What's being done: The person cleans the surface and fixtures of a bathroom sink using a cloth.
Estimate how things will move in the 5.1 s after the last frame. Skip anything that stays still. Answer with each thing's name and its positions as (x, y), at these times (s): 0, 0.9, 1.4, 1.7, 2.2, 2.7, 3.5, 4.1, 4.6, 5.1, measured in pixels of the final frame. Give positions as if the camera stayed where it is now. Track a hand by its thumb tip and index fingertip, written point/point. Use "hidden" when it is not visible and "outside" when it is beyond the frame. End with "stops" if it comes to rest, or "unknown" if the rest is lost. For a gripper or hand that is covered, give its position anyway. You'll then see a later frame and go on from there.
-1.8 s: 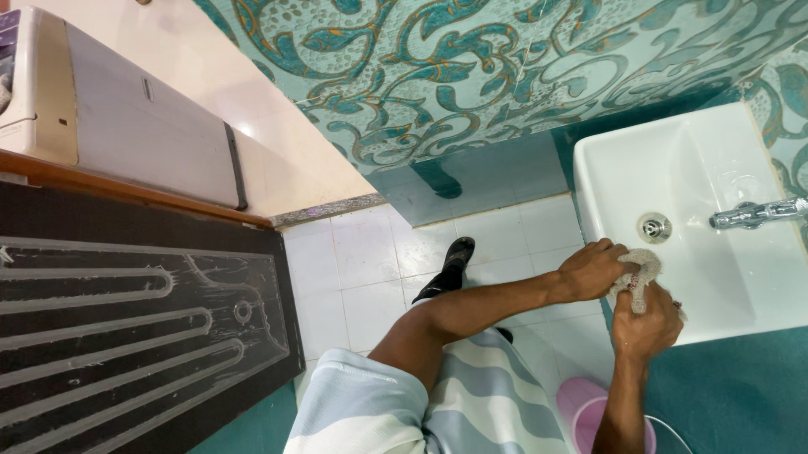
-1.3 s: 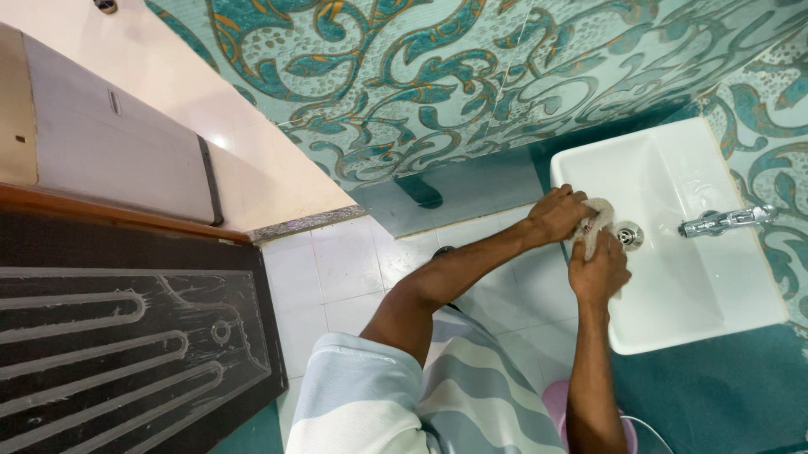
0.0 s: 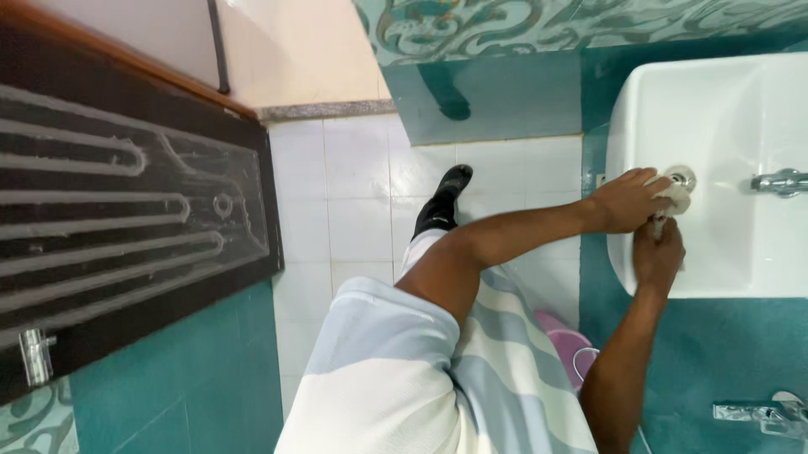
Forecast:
beige knitted cloth: (670, 204) (641, 279) (648, 214) (641, 147) (658, 183) (645, 269) (636, 289) (637, 278) (656, 316) (628, 317)
left hand: (647, 216)/(666, 203) (614, 279)/(648, 271) (624, 223)/(657, 210) (626, 155)/(630, 149) (639, 192)/(642, 186) (615, 278)/(636, 264) (607, 292)/(639, 281) (606, 315)/(646, 284) (646, 315)/(667, 306) (637, 293)/(662, 287)
right hand: (648, 219)/(652, 220) (619, 293)/(645, 292) (635, 228)/(655, 223) (618, 159)/(624, 153) (640, 196)/(651, 196) (623, 276)/(640, 286) (622, 293)/(640, 304) (624, 298)/(631, 300) (629, 333)/(628, 316) (625, 300)/(623, 281)

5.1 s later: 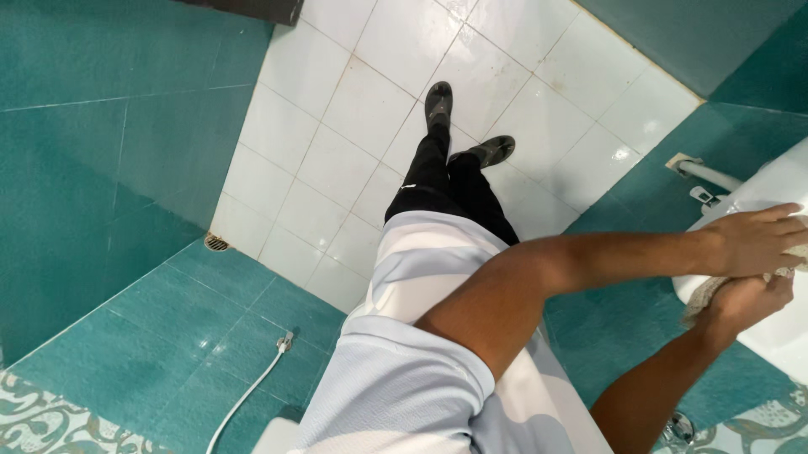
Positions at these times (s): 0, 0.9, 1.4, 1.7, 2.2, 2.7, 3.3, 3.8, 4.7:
beige knitted cloth: (745, 277) (743, 289) outside outside outside outside outside (799, 307) outside
left hand: (766, 256)/(802, 258) (767, 266)/outside (764, 271)/(793, 259) (775, 239)/outside outside outside outside (763, 297)/(785, 280) outside
right hand: (767, 261)/(773, 239) (761, 272)/(781, 247) (777, 252)/(785, 241) (778, 250)/(792, 248) outside outside outside (765, 314)/(804, 314) outside

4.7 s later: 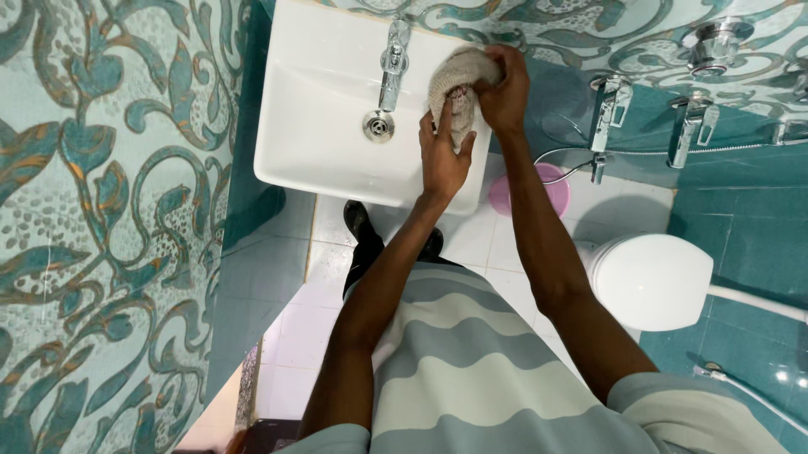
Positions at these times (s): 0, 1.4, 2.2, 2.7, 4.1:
beige knitted cloth: (461, 86) (480, 144) (396, 214) (267, 191) (321, 4)
left hand: (472, 136)/(447, 99) (470, 170)/(470, 147) (375, 248)/(381, 230) (249, 230)/(247, 208) (292, 7)/outside
right hand: (476, 83)/(485, 52) (489, 163)/(488, 136) (422, 243)/(411, 215) (303, 220)/(284, 188) (296, 65)/(314, 9)

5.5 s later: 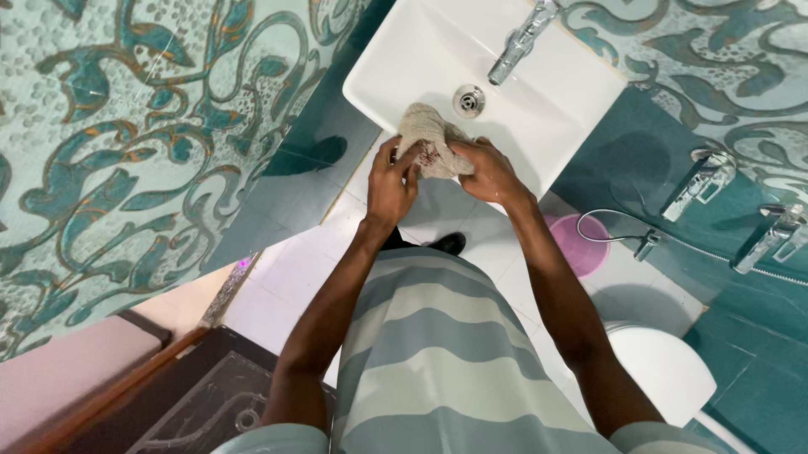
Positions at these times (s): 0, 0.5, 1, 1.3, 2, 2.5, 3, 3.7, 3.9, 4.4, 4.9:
beige knitted cloth: (432, 141) (475, 165) (375, 77) (410, 97) (448, 135) (409, 118) (478, 165) (470, 106) (432, 104) (496, 102) (463, 128)
left hand: (411, 167)/(416, 146) (450, 186)/(454, 151) (353, 89)/(367, 65) (389, 93)/(400, 86) (427, 143)/(436, 132) (388, 121)/(395, 108) (450, 178)/(460, 157) (443, 119)/(452, 104) (414, 106)/(414, 104) (463, 99)/(492, 85) (435, 129)/(440, 122)
right hand: (465, 181)/(450, 150) (471, 199)/(483, 183) (373, 98)/(388, 76) (404, 110)/(422, 71) (439, 158)/(455, 126) (407, 126)/(417, 113) (468, 180)/(482, 161) (466, 118)/(479, 85) (423, 118)/(439, 91) (484, 108)/(511, 91) (456, 140)/(469, 122)

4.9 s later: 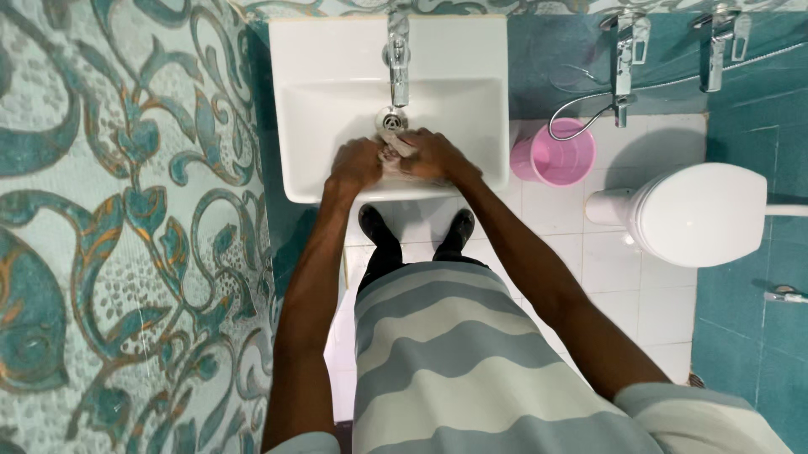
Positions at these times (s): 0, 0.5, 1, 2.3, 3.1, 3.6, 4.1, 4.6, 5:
beige knitted cloth: (398, 150) (409, 161) (439, 120) (271, 204) (451, 169) (456, 121) (472, 151) (427, 131) (383, 148)
left hand: (375, 167)/(374, 157) (391, 177)/(385, 162) (431, 146)/(416, 133) (262, 231)/(248, 195) (435, 192)/(434, 171) (442, 148)/(443, 125) (446, 175)/(428, 142) (428, 142)/(410, 114) (390, 166)/(371, 121)
right hand: (401, 169)/(399, 141) (416, 175)/(413, 159) (453, 143)/(433, 118) (291, 220)/(276, 178) (464, 187)/(453, 160) (471, 133)/(462, 102) (496, 164)/(487, 129) (444, 143)/(439, 105) (397, 138)/(347, 66)

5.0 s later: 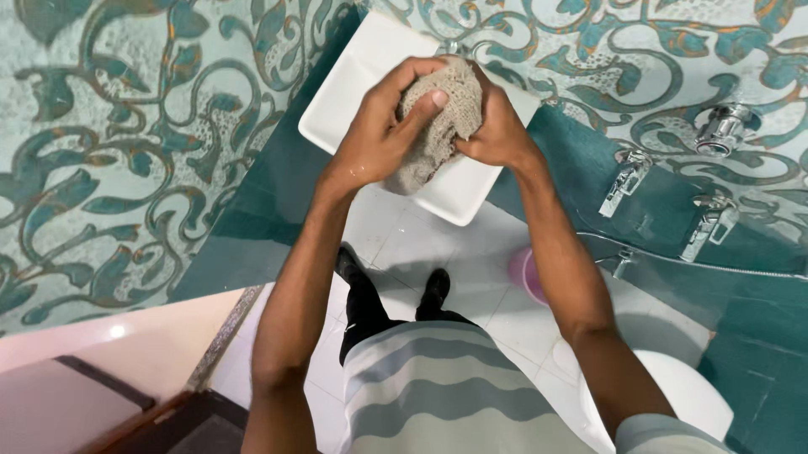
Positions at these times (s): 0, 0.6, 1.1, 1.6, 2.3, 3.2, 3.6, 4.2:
beige knitted cloth: (441, 116) (356, 153) (357, 205) (400, 189) (475, 128) (472, 89) (446, 97) (424, 97)
chrome sink faucet lever: (463, 105) (463, 105) (463, 105) (463, 105) (463, 105) (462, 1) outside outside
left hand: (442, 99)/(445, 75) (394, 158)/(324, 126) (370, 202)/(327, 159) (401, 181)/(359, 141) (404, 70)/(403, 68) (469, 29)/(475, 43) (407, 32)/(418, 43) (404, 60)/(410, 69)
right hand: (451, 136)/(446, 65) (366, 130)/(326, 113) (407, 227)/(361, 161) (408, 244)/(380, 177) (471, 156)/(481, 112) (467, 110)/(483, 89) (447, 115)/(461, 85) (422, 109)/(425, 100)

